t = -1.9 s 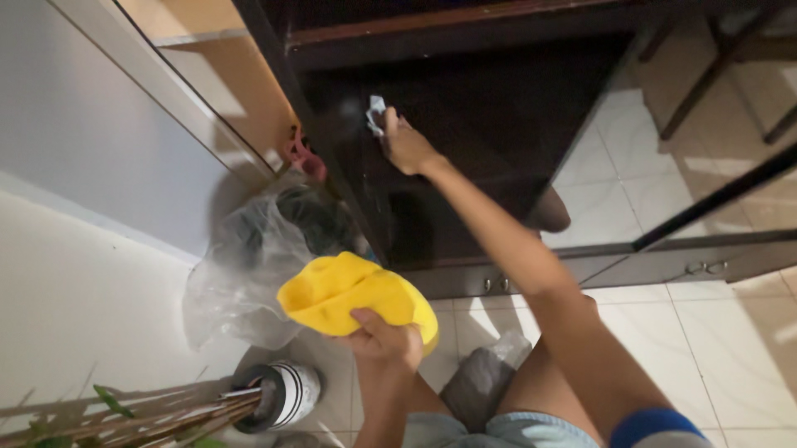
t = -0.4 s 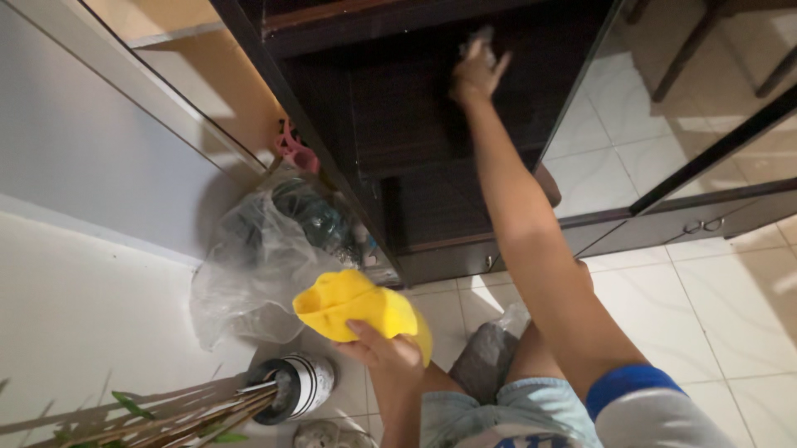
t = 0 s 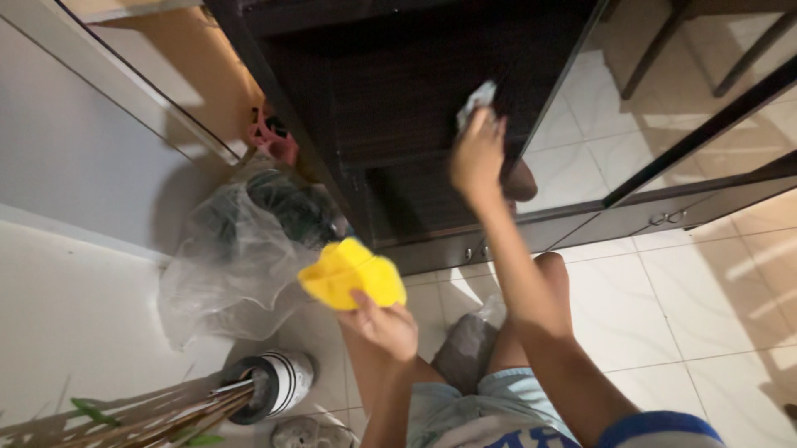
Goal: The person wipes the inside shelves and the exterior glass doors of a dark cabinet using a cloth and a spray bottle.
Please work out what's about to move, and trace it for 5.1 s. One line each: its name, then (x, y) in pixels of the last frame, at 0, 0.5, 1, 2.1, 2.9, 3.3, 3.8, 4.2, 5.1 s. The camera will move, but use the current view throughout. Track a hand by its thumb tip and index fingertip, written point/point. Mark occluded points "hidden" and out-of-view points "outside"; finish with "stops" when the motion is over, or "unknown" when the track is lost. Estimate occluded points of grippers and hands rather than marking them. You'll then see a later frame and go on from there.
yellow cloth: (352, 276) (367, 177) (385, 131) (380, 128) (402, 165) (394, 141) (389, 135) (413, 119) (420, 170)
crumpled white wipe: (476, 105) (460, 115) (501, 150) (467, 124) (471, 127) (479, 119) (483, 117) (485, 116) (466, 132)
left hand: (376, 295)/(339, 286) (388, 193)/(364, 187) (408, 115)/(383, 92) (411, 78)/(405, 58) (404, 119)/(391, 100) (376, 64)/(362, 50) (381, 43)/(380, 64) (436, 36)/(429, 35) (408, 150)/(411, 136)
right hand: (473, 130)/(485, 105) (450, 140)/(462, 118) (505, 172)/(520, 159) (469, 150)/(477, 127) (473, 147)/(480, 126) (479, 145)/(488, 120) (483, 142)/(490, 125) (485, 144)/(492, 123) (468, 147)/(472, 124)

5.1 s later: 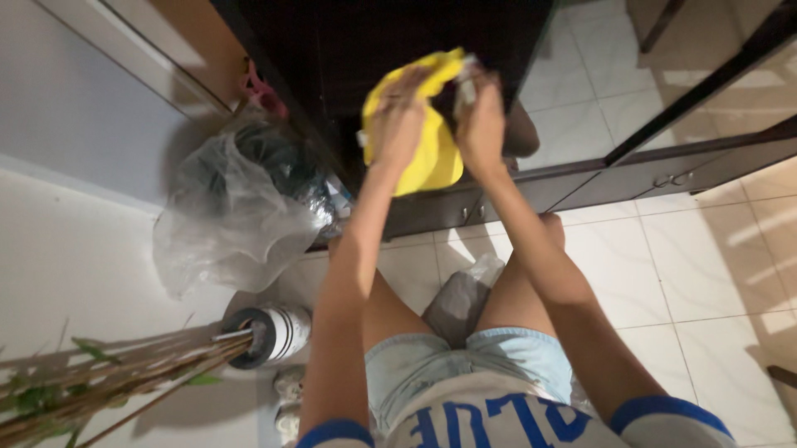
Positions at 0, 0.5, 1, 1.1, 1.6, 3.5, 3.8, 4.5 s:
yellow cloth: (417, 124) (384, 119) (392, 123) (391, 121) (390, 113) stops
crumpled white wipe: (467, 82) (407, 81) (429, 75) (466, 55) outside (468, 25) (432, 1) (433, 132)
left hand: (405, 102)/(409, 86) (366, 81)/(354, 64) (365, 78)/(352, 62) (363, 77)/(350, 61) (368, 79)/(353, 60) (368, 76)/(353, 57) stops
right hand: (468, 100)/(474, 74) (427, 117)/(432, 90) (451, 97)/(464, 55) (477, 89)/(497, 43) (483, 0)/outside (458, 18)/outside (433, 4)/outside (455, 137)/(439, 128)

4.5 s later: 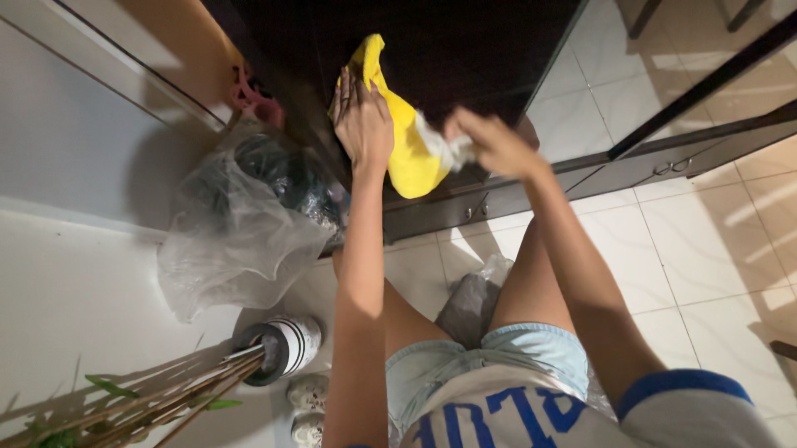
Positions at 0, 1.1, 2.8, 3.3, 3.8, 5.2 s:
yellow cloth: (396, 122) (398, 122) (395, 124) (400, 121) (400, 118) (442, 61)
crumpled white wipe: (442, 143) (441, 77) hidden (494, 18) (440, 81) (511, 149)
left hand: (371, 87)/(354, 73) (366, 86)/(353, 75) (369, 90)/(354, 79) (372, 83)/(357, 70) (372, 82)/(358, 68) outside
right hand: (464, 147)/(448, 139) (445, 67)/(447, 52) outside (449, 34)/(493, 2) (448, 102)/(442, 75) (501, 158)/(510, 131)

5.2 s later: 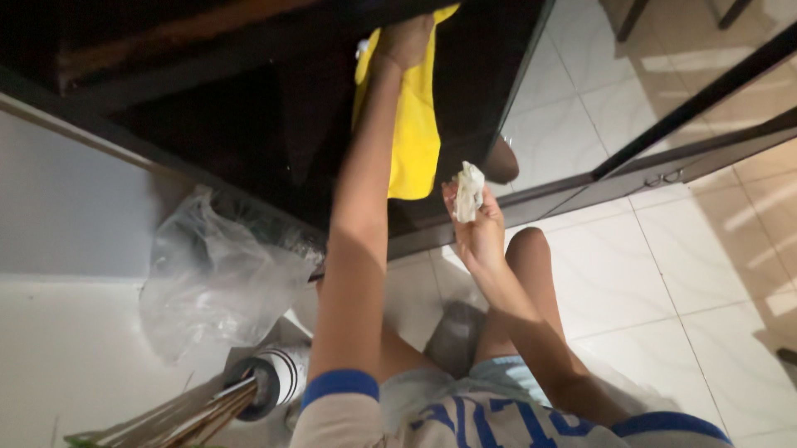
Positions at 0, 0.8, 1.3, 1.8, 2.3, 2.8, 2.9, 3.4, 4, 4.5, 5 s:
yellow cloth: (408, 106) (420, 140) (422, 217) (409, 202) (414, 210) (395, 226) (380, 234) (384, 261) (391, 255) (376, 238) (335, 122)
crumpled white wipe: (468, 192) (479, 196) (487, 193) (493, 190) (512, 191) (564, 159) (569, 142) (496, 132) (470, 133) (481, 139) (497, 154)
sliding glass cabinet door: (600, 81) (600, 81) (600, 81) (530, 105) (524, 110) (448, 126) (425, 125) (352, 123) (320, 127) (288, 124) (288, 124)
left hand: (426, 16)/(427, 29) (456, 107)/(462, 85) (391, 180)/(385, 177) (461, 170)/(446, 154) (457, 169)/(450, 166) (391, 193)/(386, 190) (373, 199)/(368, 196) (372, 244)/(367, 240) (381, 245)/(380, 240) (356, 235)/(353, 234) (430, 55)/(442, 37)
right hand: (460, 200)/(466, 175) (477, 203)/(477, 181) (485, 200)/(486, 180) (488, 203)/(489, 177) (502, 203)/(504, 182) (554, 167)/(569, 146) (557, 156)/(572, 134) (491, 145)/(500, 125) (464, 151)/(471, 125) (471, 152)/(483, 130) (487, 171)/(499, 149)

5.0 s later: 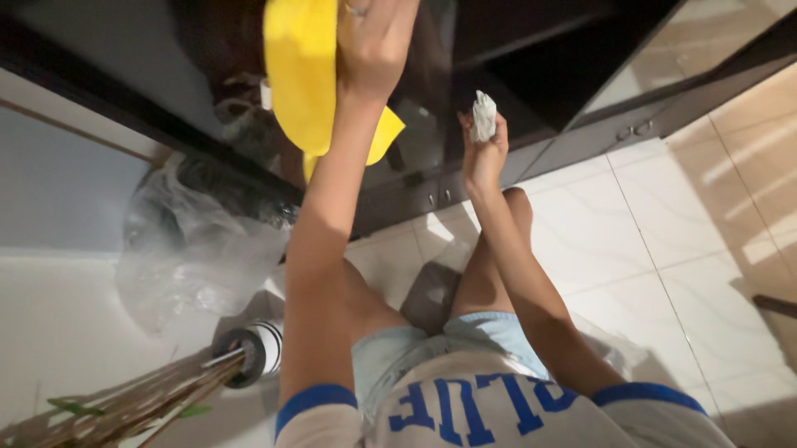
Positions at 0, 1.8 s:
yellow cloth: (311, 81) (422, 215)
crumpled white wipe: (483, 117) (416, 26)
left hand: (409, 5)/outside (399, 208)/(392, 204)
right hand: (473, 135)/(485, 111) (418, 25)/(422, 27)

